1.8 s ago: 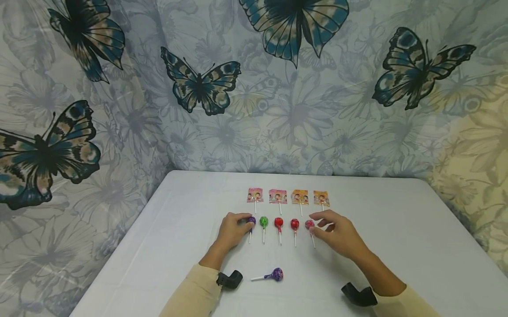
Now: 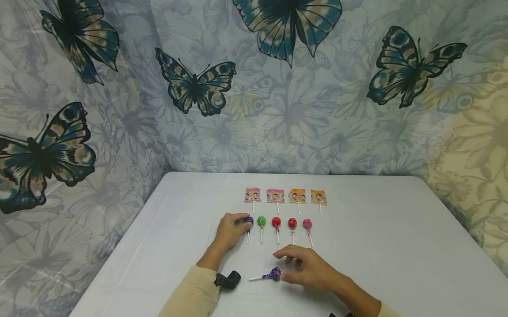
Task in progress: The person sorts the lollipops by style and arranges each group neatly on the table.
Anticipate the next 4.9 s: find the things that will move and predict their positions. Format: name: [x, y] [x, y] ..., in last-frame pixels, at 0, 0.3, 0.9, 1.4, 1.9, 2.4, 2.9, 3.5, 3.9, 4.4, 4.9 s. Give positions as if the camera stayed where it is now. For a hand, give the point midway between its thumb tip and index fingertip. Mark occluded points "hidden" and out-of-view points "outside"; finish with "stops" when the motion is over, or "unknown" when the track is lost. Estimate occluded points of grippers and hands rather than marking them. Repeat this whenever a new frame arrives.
purple round lollipop: [270, 276] [270, 276] [270, 276] [270, 276] [271, 274] [281, 264] [288, 267] [298, 259] [311, 243] [327, 226] [324, 229]
right hand: [284, 267] [282, 272] [282, 278] [281, 278] [282, 276] [293, 262] [295, 258] [297, 251] [311, 234] [330, 218] [329, 221]

